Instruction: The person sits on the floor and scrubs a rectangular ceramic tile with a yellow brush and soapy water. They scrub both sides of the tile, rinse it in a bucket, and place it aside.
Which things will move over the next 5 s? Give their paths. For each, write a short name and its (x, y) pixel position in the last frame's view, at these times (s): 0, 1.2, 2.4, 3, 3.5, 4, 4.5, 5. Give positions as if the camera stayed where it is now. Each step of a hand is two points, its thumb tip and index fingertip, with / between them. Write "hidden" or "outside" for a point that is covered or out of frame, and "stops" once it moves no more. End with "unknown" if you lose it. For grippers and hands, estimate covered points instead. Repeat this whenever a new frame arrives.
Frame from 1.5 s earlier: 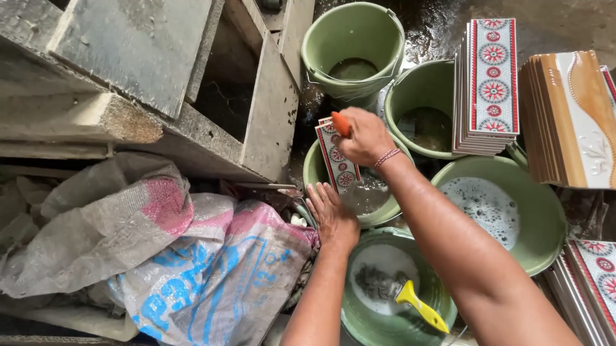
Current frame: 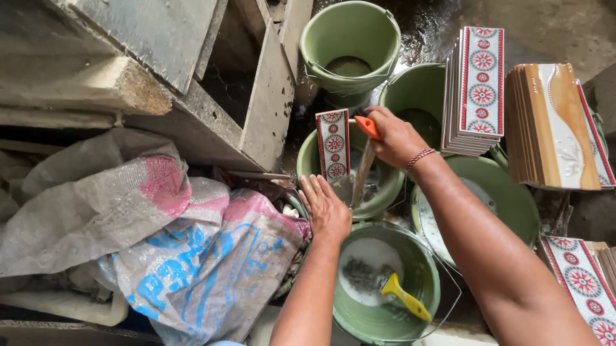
rectangular ceramic tile: (364, 170) (373, 131) stops
orange-handled brush: (368, 127) (356, 162) (364, 165) (346, 189) (341, 164) (333, 107) (347, 194) (342, 156)
right hand: (371, 141)/(369, 127) (353, 163)/(355, 163) (357, 171)/(359, 164) (341, 199)/(339, 193) (344, 176)/(342, 169) (333, 123)/(333, 117) (341, 203)/(344, 199) (346, 168)/(342, 165)

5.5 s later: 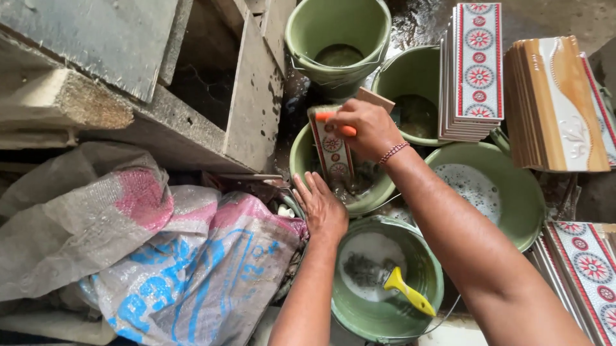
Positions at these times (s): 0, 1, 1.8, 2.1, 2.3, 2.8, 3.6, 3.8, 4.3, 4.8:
rectangular ceramic tile: (375, 102) (370, 133) (381, 247) (384, 248) (382, 254) (382, 253) (384, 253) (389, 251) (298, 290) (296, 316)
yellow-handled brush: (403, 286) (403, 286) (403, 286) (404, 291) (405, 294) (407, 302) (436, 298) (431, 280) (328, 297) (333, 266)
orange-handled brush: (332, 121) (350, 173) stops
left hand: (328, 204)/(313, 175) (330, 208)/(312, 174) (368, 275)/(352, 228) (367, 277)/(362, 231) (369, 288)/(341, 236) (362, 284)/(345, 243) (362, 283)/(343, 247) (388, 284)/(350, 242) (295, 304)/(261, 273) (282, 323)/(258, 295)
right hand: (334, 134)/(330, 126) (380, 122)/(382, 109) (417, 224)/(431, 224) (386, 277)/(388, 271) (391, 275)/(392, 277) (421, 304)/(409, 293) (457, 308)/(443, 288) (448, 298)/(433, 275) (351, 303)/(335, 291) (349, 279)/(335, 267)

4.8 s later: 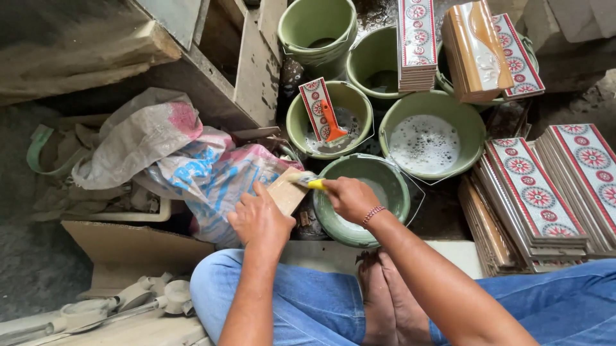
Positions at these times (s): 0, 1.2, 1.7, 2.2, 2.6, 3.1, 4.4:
rectangular ceramic tile: (283, 196) (311, 121) (333, 145) (352, 174) (351, 176) (354, 179) (345, 186)
yellow-handled brush: (316, 183) (340, 181) (382, 181) (361, 211) (379, 178) (360, 189) (368, 181)
left hand: (277, 213)/(259, 190) (300, 163)/(265, 111) (323, 179)/(300, 133) (337, 202)/(325, 160) (341, 204)/(329, 175) (340, 212)/(328, 183) (343, 220)/(334, 195)
right hand: (328, 193)/(319, 187) (347, 184)/(348, 180) (393, 182)/(392, 174) (365, 207)/(361, 205) (385, 188)/(387, 177) (369, 203)/(362, 195) (368, 211)/(363, 186)

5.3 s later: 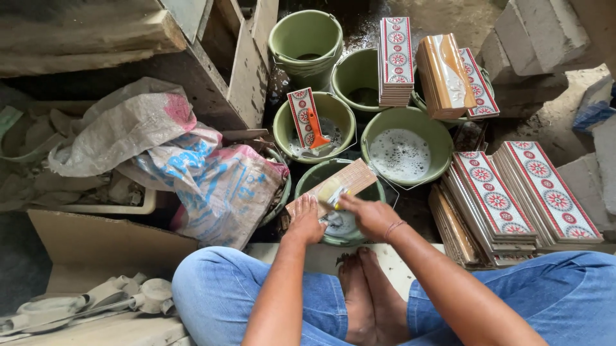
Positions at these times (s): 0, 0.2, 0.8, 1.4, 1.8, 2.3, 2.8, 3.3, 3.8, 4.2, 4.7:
yellow-handled brush: (340, 198) (347, 190) (345, 188) (360, 185) (348, 200) (351, 205) (374, 195) (364, 199) (378, 189) (367, 193) (382, 186)
left hand: (327, 224)/(312, 199) (327, 225)/(312, 199) (331, 226)/(311, 197) (334, 229)/(311, 197) (334, 230)/(312, 197) (334, 230)/(311, 196) (333, 229)/(311, 195) (331, 231)/(311, 195) (330, 240)/(312, 195) stops
right hand: (361, 217)/(338, 201) (362, 213)/(342, 193) (363, 208)/(343, 190) (371, 210)/(353, 188) (373, 219)/(346, 202) (373, 226)/(348, 208) (385, 225)/(370, 199) (382, 223)/(361, 202) (384, 223)/(373, 194) (383, 220)/(369, 196) (392, 213)/(381, 191)

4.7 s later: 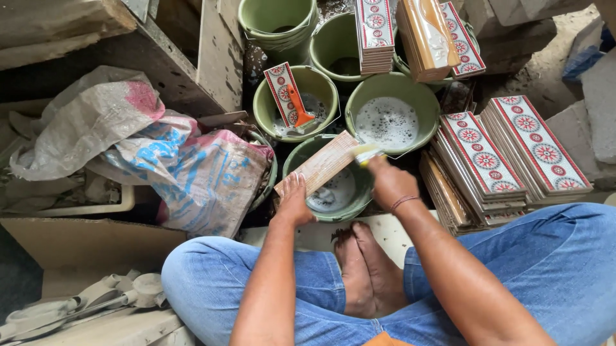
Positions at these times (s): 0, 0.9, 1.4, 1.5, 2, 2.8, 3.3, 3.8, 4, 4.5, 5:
yellow-handled brush: (369, 159) (333, 177) (347, 164) (364, 155) (362, 159) (355, 151) (342, 150) (321, 173) (346, 149) (351, 146) (336, 167)
left hand: (318, 222)/(299, 175) (317, 222)/(299, 176) (318, 220)/(298, 175) (319, 221)/(299, 175) (320, 221)/(300, 176) (318, 220)/(298, 175) (303, 215)/(287, 171) stops
right hand: (381, 186)/(369, 164) (364, 191)/(334, 178) (370, 188)/(343, 167) (378, 184)/(361, 158) (373, 192)/(358, 165) (370, 178)/(351, 157) (349, 177)/(337, 156) (340, 192)/(318, 178) (361, 170)/(345, 156) (356, 178)/(347, 152) (353, 189)/(332, 173)

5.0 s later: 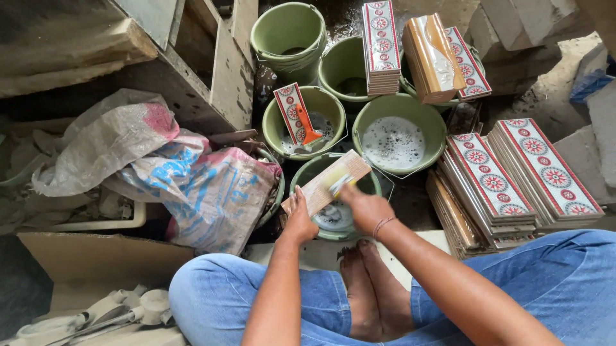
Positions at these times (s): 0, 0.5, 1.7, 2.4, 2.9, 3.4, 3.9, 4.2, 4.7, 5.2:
rectangular ceramic tile: (325, 184) (326, 182) (311, 172) (319, 185) (321, 180) (326, 178) (323, 180) (324, 179) (322, 181) (315, 186)
yellow-handled brush: (343, 185) (334, 208) (398, 145) (354, 200) (342, 213) (330, 193) (366, 166) (341, 188) (357, 163) (313, 134)
left hand: (307, 228)/(297, 187) (309, 228)/(298, 187) (313, 159)/(303, 159) (318, 196)/(326, 200) (312, 212)/(301, 191) (314, 215)/(299, 192) stops
right hand: (359, 208)/(338, 191) (365, 228)/(333, 215) (404, 174)/(399, 143) (366, 212)/(362, 208) (355, 216)/(348, 214) (362, 207)/(332, 196) (382, 192)/(365, 169) (368, 204)/(342, 190) (374, 188)/(358, 165) (328, 162)/(310, 139)

